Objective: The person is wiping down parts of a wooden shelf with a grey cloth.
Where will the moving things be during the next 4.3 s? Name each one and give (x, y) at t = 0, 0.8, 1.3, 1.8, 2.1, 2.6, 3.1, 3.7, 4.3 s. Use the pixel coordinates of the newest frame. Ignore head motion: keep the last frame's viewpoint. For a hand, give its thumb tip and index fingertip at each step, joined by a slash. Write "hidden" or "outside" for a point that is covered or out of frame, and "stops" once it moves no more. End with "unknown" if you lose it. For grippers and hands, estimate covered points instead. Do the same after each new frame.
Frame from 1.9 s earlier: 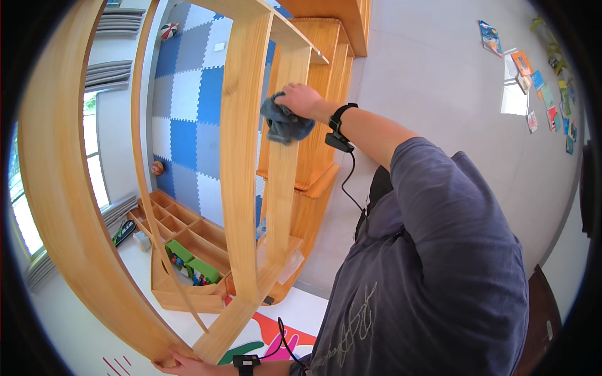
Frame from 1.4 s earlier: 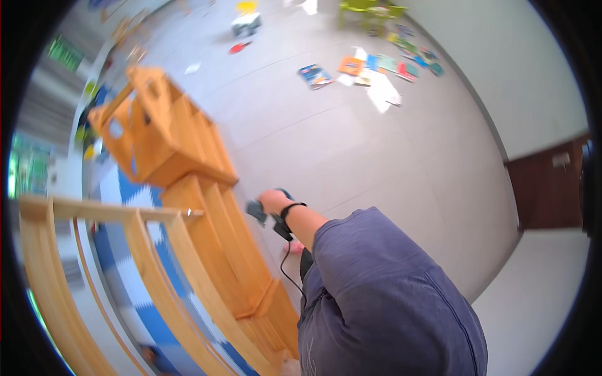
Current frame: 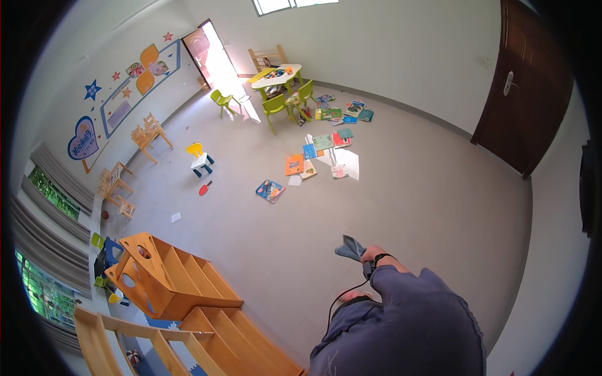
grey cloth: (351, 249) (308, 256) (102, 362) hidden hidden hidden hidden hidden hidden
wooden shelf with wide top board: (141, 350) (150, 365) outside outside hidden hidden hidden hidden outside
right hand: (362, 261)/(365, 255) (300, 262)/(294, 243) (113, 356)/(96, 361) unknown

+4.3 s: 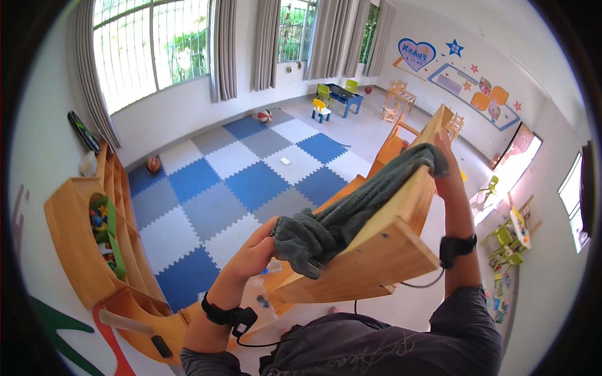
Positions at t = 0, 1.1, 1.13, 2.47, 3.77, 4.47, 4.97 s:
grey cloth: (353, 209) (303, 293) (304, 293) (319, 274) (264, 262) hidden hidden
wooden shelf with wide top board: (386, 230) (399, 243) (399, 244) (403, 221) (301, 142) (327, 136) (408, 127)
left hand: (276, 236)/(292, 222) (298, 296)/(302, 287) (299, 295)/(303, 285) (331, 278)/(322, 256) (262, 219)/(252, 215) (300, 175)/(293, 172) (374, 161)/(370, 158)
right hand: (431, 145)/(433, 129) (479, 160)/(467, 154) (479, 160)/(468, 153) (437, 283)/(464, 219) (392, 157)/(395, 148) (371, 130)/(376, 126) (445, 151)/(450, 150)

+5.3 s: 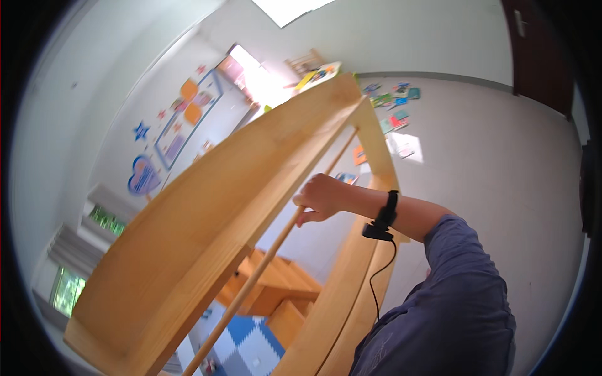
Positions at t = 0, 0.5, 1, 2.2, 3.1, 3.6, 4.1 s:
grey cloth: hidden (306, 240) (344, 177) (355, 190) (371, 110) (366, 95) (402, 56)
wooden shelf with wide top board: (273, 240) (399, 157) (392, 106) (460, 81) (436, 45) (426, 40) (429, 38)
left hand: (265, 342)/(263, 332) (312, 248)/(316, 239) (343, 175)/(351, 175) (348, 171)/(353, 176) (365, 101)/(367, 109) (364, 88)/(364, 93) (396, 51)/(399, 56)
right hand: (298, 225)/(308, 206) (442, 166)/(458, 160) (480, 156)/(482, 139) (511, 109)/(521, 115) (476, 72)/(487, 80) (463, 69)/(471, 73) (459, 71)/(467, 75)

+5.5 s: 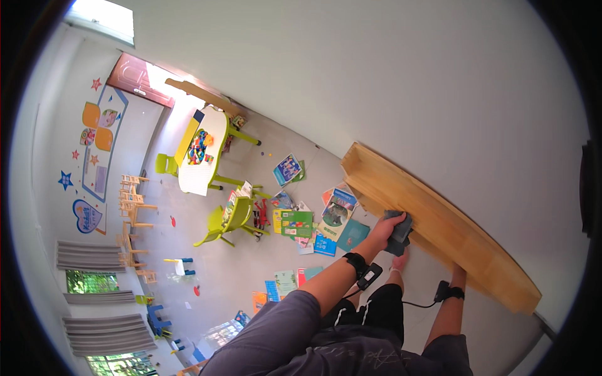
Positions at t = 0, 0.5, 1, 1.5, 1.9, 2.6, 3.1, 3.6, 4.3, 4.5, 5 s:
grey cloth: (399, 233) (362, 235) (264, 284) (299, 369) outside outside outside outside (193, 360) (185, 342) (195, 327)
wooden shelf with wide top board: (433, 230) (428, 214) stops
left hand: (403, 209)/(406, 213) (368, 231)/(368, 228) (264, 275)/(268, 275) (294, 369)/(302, 365) outside outside outside outside outside (192, 375)/(193, 374) (165, 339)/(167, 339)

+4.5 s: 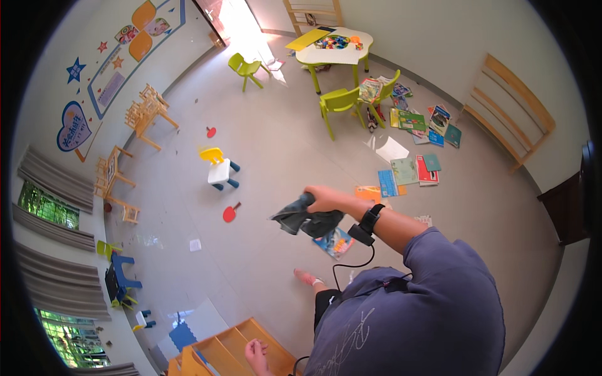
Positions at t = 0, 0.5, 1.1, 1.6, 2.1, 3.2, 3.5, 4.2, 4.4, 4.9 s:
grey cloth: (307, 218) (320, 196) (331, 179) (293, 103) (295, 116) (281, 59) (278, 48) (248, 37) (241, 34) (243, 43)
picture book: hidden (309, 18) (309, 18) (309, 18) (309, 18) (309, 18) (309, 18) (313, 30) (314, 34) (309, 34)
left hand: (255, 339)/(256, 337) (186, 261)/(189, 262) (194, 142)/(195, 136) (188, 106)/(189, 103) (220, 58)/(223, 55) (275, 20)/(277, 21) (290, 25)/(290, 25) (311, 26)/(313, 26) (311, 28)/(312, 27) (302, 25)/(307, 24)
right hand: (312, 207)/(307, 193) (402, 222)/(408, 222) (333, 163)/(342, 166) (295, 99)/(303, 102) (297, 108)/(303, 112) (279, 53)/(277, 58) (281, 46)/(279, 50) (242, 34)/(239, 36) (244, 35)/(241, 37) (243, 41)/(242, 43)

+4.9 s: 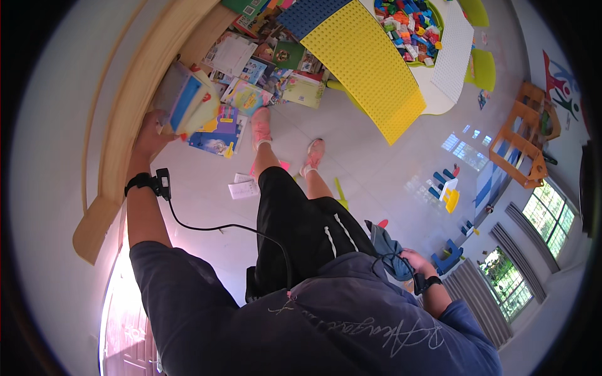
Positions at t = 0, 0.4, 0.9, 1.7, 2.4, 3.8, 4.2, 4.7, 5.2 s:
grey cloth: (388, 252) (381, 241) (366, 234) (358, 243) (362, 227) (388, 235) (380, 219) (364, 243) (357, 256)
wooden book rack with rounded ends: (146, 85) (146, 85) (165, 56) (179, 45) (106, 134) (165, 222) (161, 244) (251, 228) (307, 199)
picture book: (191, 102) (224, 88) (224, 88) (224, 88) (224, 88) hidden hidden hidden hidden
left hand: (170, 127)/(163, 112) (138, 120)/(123, 110) (121, 73)/(107, 87) (116, 69)/(105, 100) (40, 234)/(54, 264) (122, 278)/(135, 295) (128, 346)/(137, 354) (188, 350)/(188, 364) (256, 273)/(236, 287)
right hand: (398, 253)/(394, 252) (390, 241)/(386, 239) (376, 237)/(370, 235) (365, 240)/(362, 237) (364, 220)/(361, 218) (389, 228)/(386, 224) (384, 216)/(382, 212) (372, 239)/(369, 238) (362, 251)/(358, 251)

